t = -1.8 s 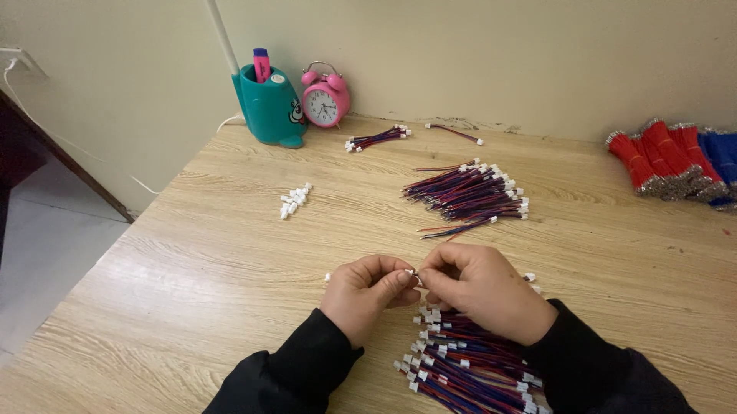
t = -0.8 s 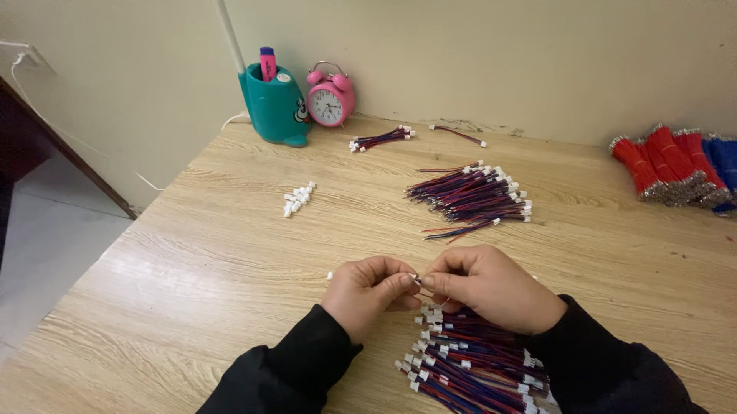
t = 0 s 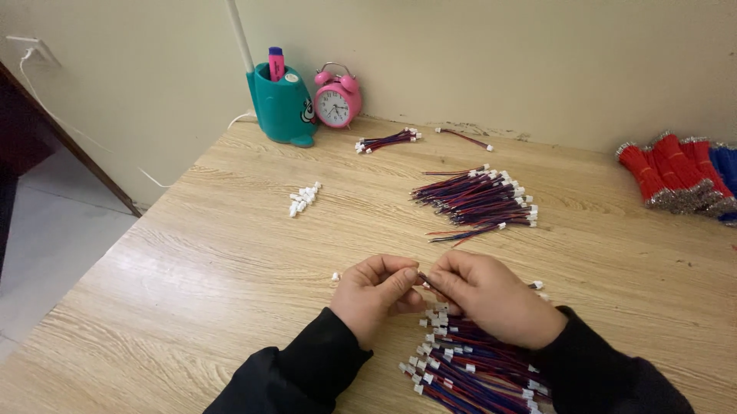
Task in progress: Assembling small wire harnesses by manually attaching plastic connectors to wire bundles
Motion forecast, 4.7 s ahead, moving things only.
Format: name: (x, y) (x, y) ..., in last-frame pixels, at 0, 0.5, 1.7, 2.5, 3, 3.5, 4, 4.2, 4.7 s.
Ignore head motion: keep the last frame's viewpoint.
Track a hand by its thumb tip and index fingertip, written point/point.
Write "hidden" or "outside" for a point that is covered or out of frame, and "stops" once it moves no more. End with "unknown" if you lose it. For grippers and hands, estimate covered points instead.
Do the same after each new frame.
red and blue wire harness: (438, 290) (441, 276) (433, 274) (440, 278) (437, 273) (423, 270) stops
left hand: (413, 274)/(414, 266) (409, 272)/(410, 267) (411, 275)/(413, 270) (414, 276)/(416, 271) (400, 260)/(401, 259) (406, 265)/(403, 266) (402, 262)/(397, 259) (403, 264)/(399, 253) (407, 271)/(403, 257)
right hand: (427, 275)/(440, 296) (424, 274)/(425, 282) (426, 274)/(427, 286) (427, 285)/(433, 293) (418, 283)/(421, 281) (418, 276)/(426, 272) (415, 281)/(417, 276) (424, 269)/(432, 276) (425, 266)/(435, 276)

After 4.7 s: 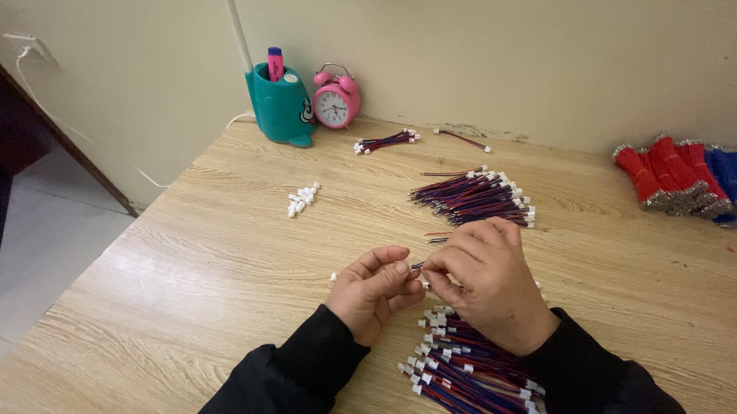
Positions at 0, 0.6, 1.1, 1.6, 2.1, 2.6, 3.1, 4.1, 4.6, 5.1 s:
red and blue wire harness: (424, 267) (425, 273) (488, 314) (488, 314) (488, 314) (488, 314) (488, 314) hidden hidden hidden
bunch of harnesses with white plugs on both ends: (472, 366) (472, 366) (472, 366) (497, 363) (484, 369) (484, 369) (484, 369) (577, 358) (687, 337) (687, 337)
red and blue wire harness: (465, 232) (465, 232) (465, 232) (461, 231) (473, 239) (493, 246) (497, 296) (438, 273) (471, 292) (479, 277)
left hand: (406, 270)/(402, 256) (408, 271)/(407, 259) (457, 301)/(457, 275) (480, 374)/(482, 325) (450, 377)/(481, 326) (473, 286)/(474, 243) (480, 301)/(482, 304) (433, 279)/(438, 281) (466, 291)/(467, 300) (434, 282)/(436, 283)
right hand: (424, 265)/(433, 275) (421, 274)/(428, 277) (497, 275)/(488, 274) (498, 233)/(493, 222) (506, 248)/(503, 247) (526, 245)/(510, 241) (515, 296)/(502, 271) (511, 329)/(502, 275) (549, 285)/(560, 241) (522, 263)/(517, 276)

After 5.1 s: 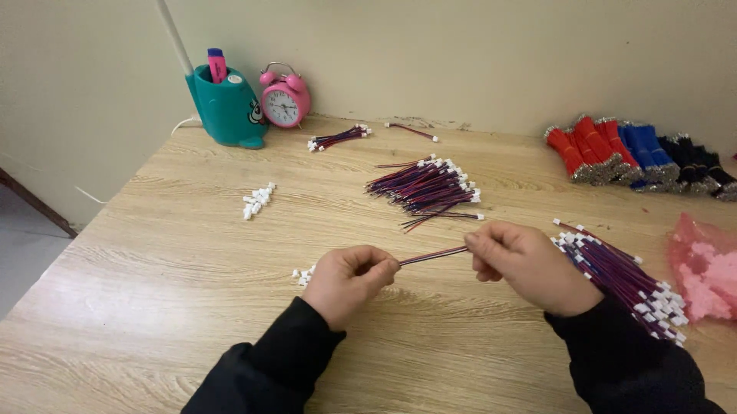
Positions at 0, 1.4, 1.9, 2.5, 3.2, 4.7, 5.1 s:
red and blue wire harness: (433, 255) (418, 257) (415, 269) (411, 276) stops
small white plastic connector: hidden hidden hidden (303, 271) hidden (393, 270) (391, 272)
left hand: (393, 266)/(395, 266) (397, 257)/(397, 265) (392, 264)/(395, 267) (297, 272)/(299, 264) (389, 267)/(389, 261) (382, 265)/(390, 264) (387, 272)/(391, 263)
right hand: (471, 239)/(468, 252) (420, 259)/(419, 248) (419, 270)/(421, 279) (414, 277)/(419, 287) stops

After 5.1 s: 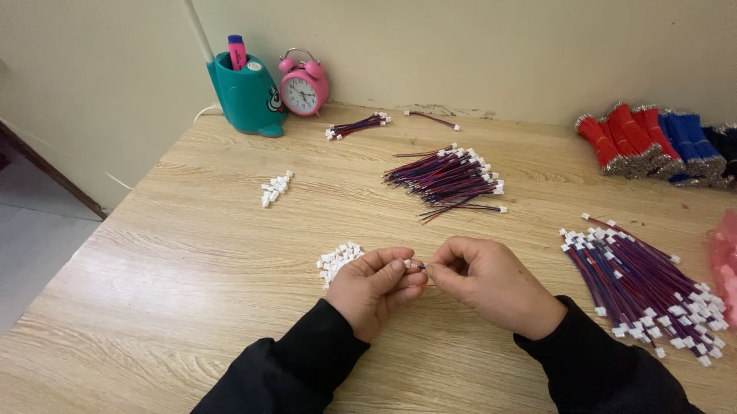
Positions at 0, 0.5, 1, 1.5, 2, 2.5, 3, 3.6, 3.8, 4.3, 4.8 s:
right hand: (432, 270)/(436, 278) (432, 270)/(437, 280) (435, 272)/(437, 279) (435, 278)/(439, 283) (432, 271)/(437, 281) (427, 270)/(433, 283) (425, 271)/(429, 277) (422, 264)/(415, 261) (421, 272)/(418, 271) (430, 271)/(438, 276) (427, 270)/(435, 275)

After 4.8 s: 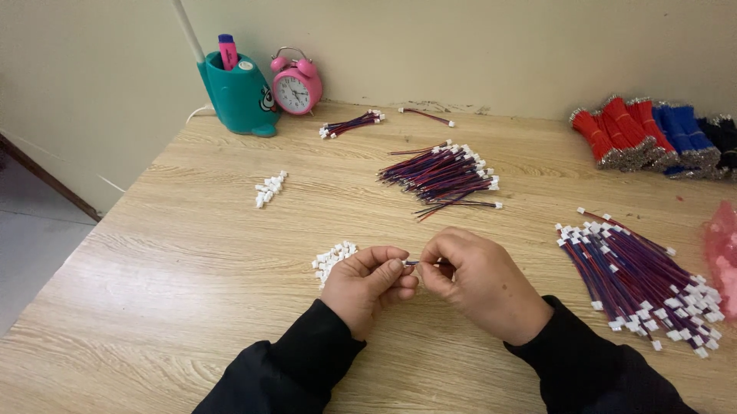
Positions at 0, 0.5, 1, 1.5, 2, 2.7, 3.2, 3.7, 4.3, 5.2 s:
red and blue wire harness: (424, 265) (426, 272) (454, 324) stops
small white plastic connector: (405, 263) (412, 270) (404, 323) stops
red and blue wire harness: (468, 204) (468, 204) (463, 204) (456, 220) (456, 236) (425, 253) (416, 261) (418, 254) (417, 255) (410, 262)
left hand: (400, 264)/(403, 257) (404, 271)/(407, 266) (400, 286)/(407, 285) (404, 276)/(411, 271) (397, 261)/(400, 239) (400, 262)/(406, 267) (399, 264)/(402, 272) (393, 252)/(398, 253) (393, 256)/(394, 260) (354, 254)/(354, 241)
right hand: (423, 268)/(430, 273) (422, 268)/(430, 277) (489, 208)/(492, 211) (479, 237)/(492, 243) (472, 247)/(480, 244) (445, 250)/(450, 242) (427, 261)/(429, 246) (429, 256)/(425, 262) (420, 256)/(420, 246) (418, 266)/(418, 272)

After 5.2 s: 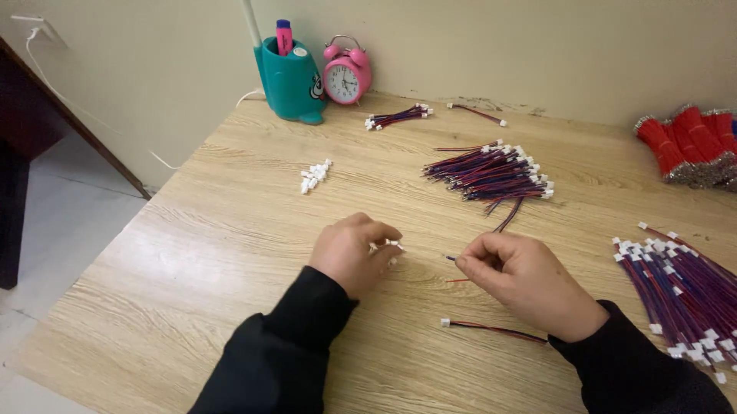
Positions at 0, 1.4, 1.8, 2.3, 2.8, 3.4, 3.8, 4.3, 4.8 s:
small white plastic connector: (393, 243) hidden (442, 255) (440, 256) (433, 254) (438, 259) (441, 262) (442, 261) (436, 255)
left hand: (394, 248)/(396, 234) (430, 245)/(432, 247) (439, 254)/(437, 259) (439, 254)/(437, 259) (428, 247)/(434, 246) (432, 253)/(440, 253) (436, 254)/(440, 255) (439, 255)/(441, 259) (431, 247)/(437, 249)

